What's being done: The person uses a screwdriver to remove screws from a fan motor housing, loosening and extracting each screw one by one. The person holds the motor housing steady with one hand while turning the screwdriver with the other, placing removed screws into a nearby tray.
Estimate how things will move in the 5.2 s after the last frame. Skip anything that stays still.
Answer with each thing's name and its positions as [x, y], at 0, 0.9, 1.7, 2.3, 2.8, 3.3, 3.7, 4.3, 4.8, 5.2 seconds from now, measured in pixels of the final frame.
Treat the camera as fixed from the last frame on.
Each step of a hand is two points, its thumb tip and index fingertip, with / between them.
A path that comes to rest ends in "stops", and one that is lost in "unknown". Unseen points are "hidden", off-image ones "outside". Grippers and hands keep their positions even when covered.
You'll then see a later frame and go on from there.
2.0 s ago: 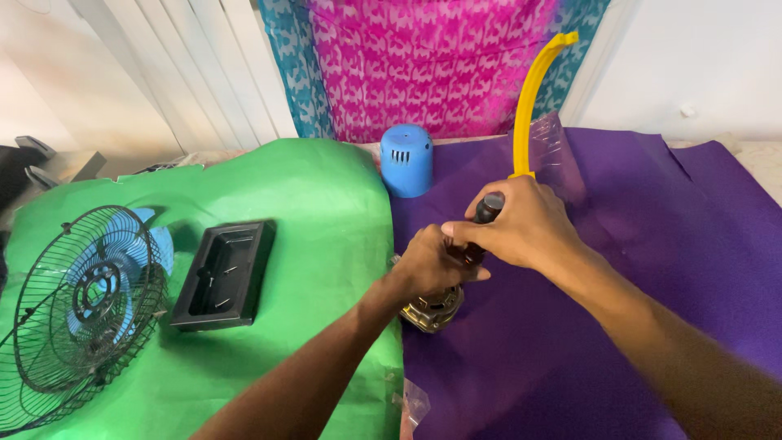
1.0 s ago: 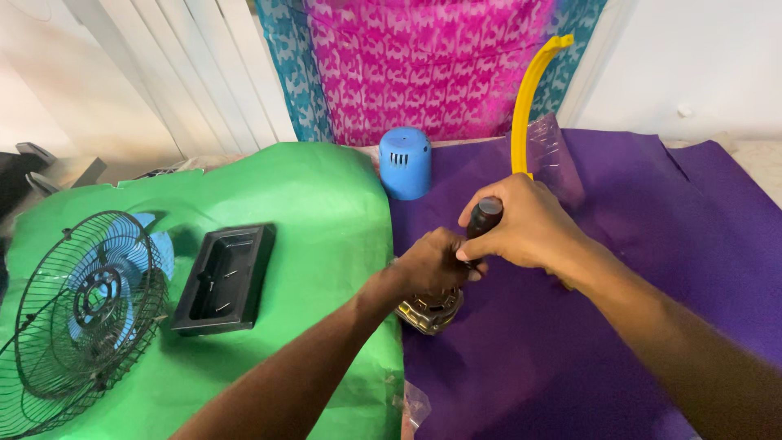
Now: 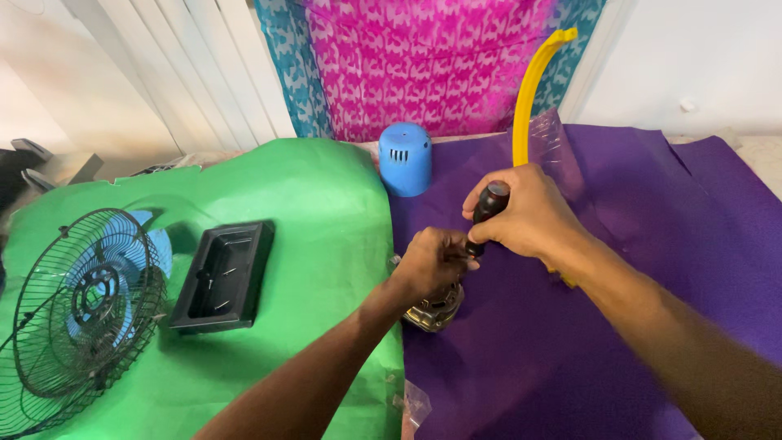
right hand: [474, 235]/[474, 213] [472, 247]/[479, 221] [472, 243]/[479, 221] [478, 239]/[486, 211] [493, 245]/[471, 229] [473, 242]/[477, 221] [486, 247]/[467, 229] [479, 248]/[471, 227] [456, 246]/[470, 234] [477, 245]/[469, 225]

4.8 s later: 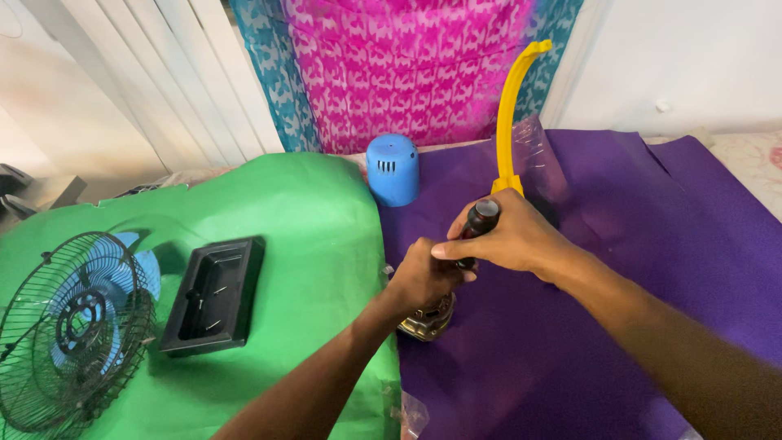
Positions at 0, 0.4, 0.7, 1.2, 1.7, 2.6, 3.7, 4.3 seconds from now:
right hand: [445, 256]/[458, 243] [465, 254]/[456, 234] [471, 259]/[457, 242] [455, 248]/[462, 226] [446, 240]/[460, 232] [441, 247]/[451, 244] [454, 253]/[451, 232] [450, 230]/[452, 237]

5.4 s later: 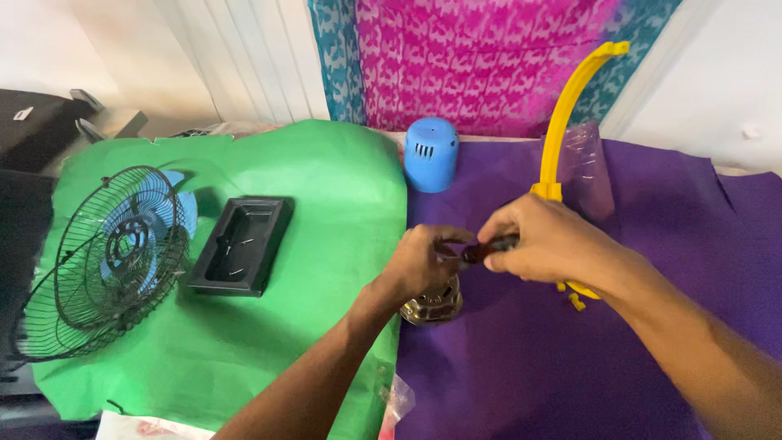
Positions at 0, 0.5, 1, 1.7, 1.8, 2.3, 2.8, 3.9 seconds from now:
dark red-handled screwdriver: [477, 253] [467, 240] [475, 211] [474, 221] [473, 222] [473, 223] [468, 232] [472, 236]
left hand: [461, 267]/[469, 239] [466, 267]/[465, 256] [452, 254]/[455, 219] [430, 251]/[445, 242] [434, 246]/[448, 242] [462, 257]/[459, 242] stops
right hand: [485, 262]/[483, 241] [460, 215]/[457, 200] [468, 188]/[483, 189] [467, 196]/[481, 200] [467, 198]/[479, 198] [472, 205]/[480, 197] [456, 220]/[468, 206] [457, 211]/[494, 219]

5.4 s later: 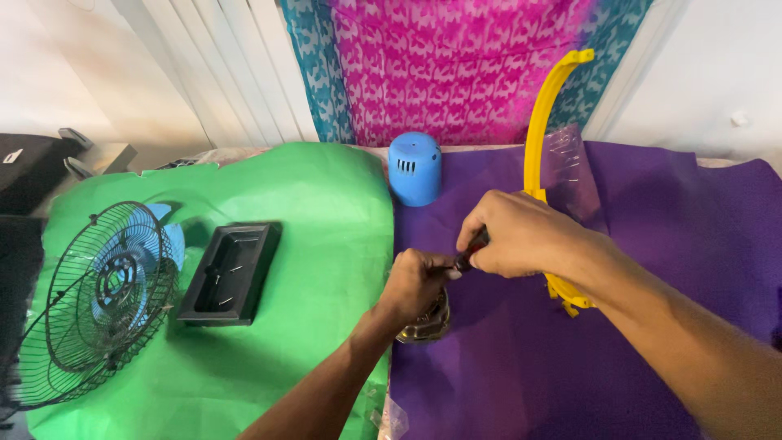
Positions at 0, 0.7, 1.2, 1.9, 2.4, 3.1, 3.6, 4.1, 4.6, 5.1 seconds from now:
dark red-handled screwdriver: [468, 254] [489, 277] [541, 246] outside outside outside [778, 324] [778, 324] [778, 324] [667, 290]
black-handled screwdriver: hidden outside outside outside outside outside outside outside [774, 360] [718, 336]
left hand: [457, 273]/[460, 265] [464, 287]/[467, 276] [452, 244]/[450, 224] [476, 260]/[479, 250] [507, 274]/[510, 259] [515, 280]/[517, 266] [508, 279]/[510, 266] [508, 279]/[508, 268] [604, 311]/[574, 276] [572, 331]/[527, 245]
right hand: [477, 260]/[473, 251] [484, 283]/[491, 263] [543, 254]/[537, 238] [661, 288]/[688, 262] [680, 320]/[704, 289] [703, 308]/[717, 296] [723, 338]/[755, 310] [694, 274]/[706, 250] [599, 266]/[579, 264] [637, 314]/[651, 274]

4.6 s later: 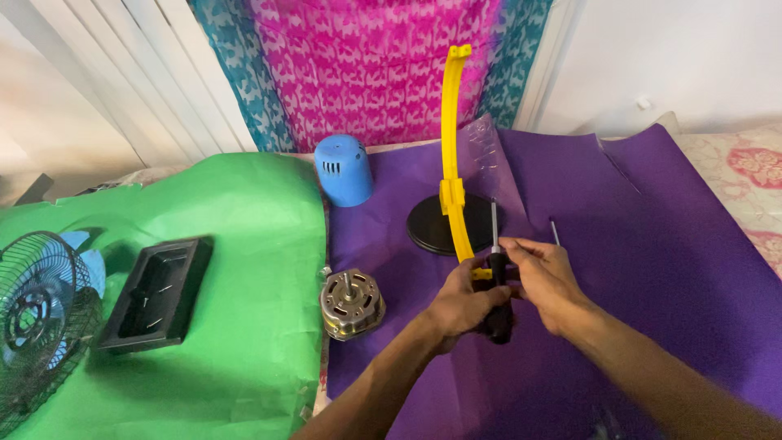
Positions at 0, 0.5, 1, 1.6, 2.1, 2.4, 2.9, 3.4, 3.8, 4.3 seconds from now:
dark red-handled screwdriver: [557, 240] [565, 261] [658, 281] [658, 281] hidden hidden hidden hidden hidden hidden
black-handled screwdriver: [497, 276] [484, 268] [370, 236] [334, 244] [306, 247] [302, 244] [304, 230] [309, 220] [303, 210] [258, 200]
left hand: [510, 284]/[490, 257] [478, 304]/[442, 230] [391, 260]/[383, 232] [386, 279]/[353, 237] [377, 281]/[349, 238] [382, 279]/[346, 236] [329, 251]/[323, 233] [337, 255]/[337, 233] [345, 260]/[361, 241] [351, 270]/[365, 256]
right hand: [509, 245]/[496, 245] [558, 289]/[568, 251] [577, 256]/[587, 210] [363, 255]/[370, 231] [359, 261]/[358, 247] [370, 259]/[365, 244] [393, 240]/[385, 227] [380, 219]/[392, 190] [385, 179]/[400, 172] [403, 155]/[423, 169]

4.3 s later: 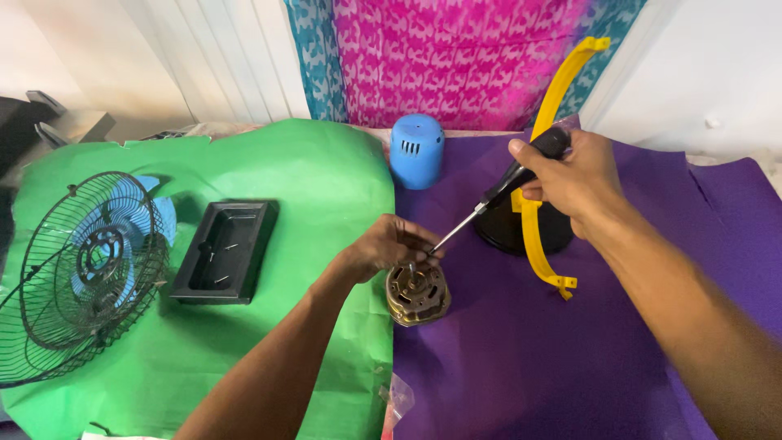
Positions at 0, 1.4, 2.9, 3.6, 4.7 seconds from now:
black-handled screwdriver: [506, 183] [458, 209] [468, 223] [478, 218] [474, 225]
left hand: [424, 257]/[440, 244] [431, 253]/[442, 239] [437, 271]/[462, 250] [430, 283]/[457, 262] [431, 285]/[458, 263]
right hand: [514, 144]/[530, 161] [443, 199]/[467, 177] [464, 224]/[468, 212] [472, 206]/[482, 199] [469, 213]/[481, 204]

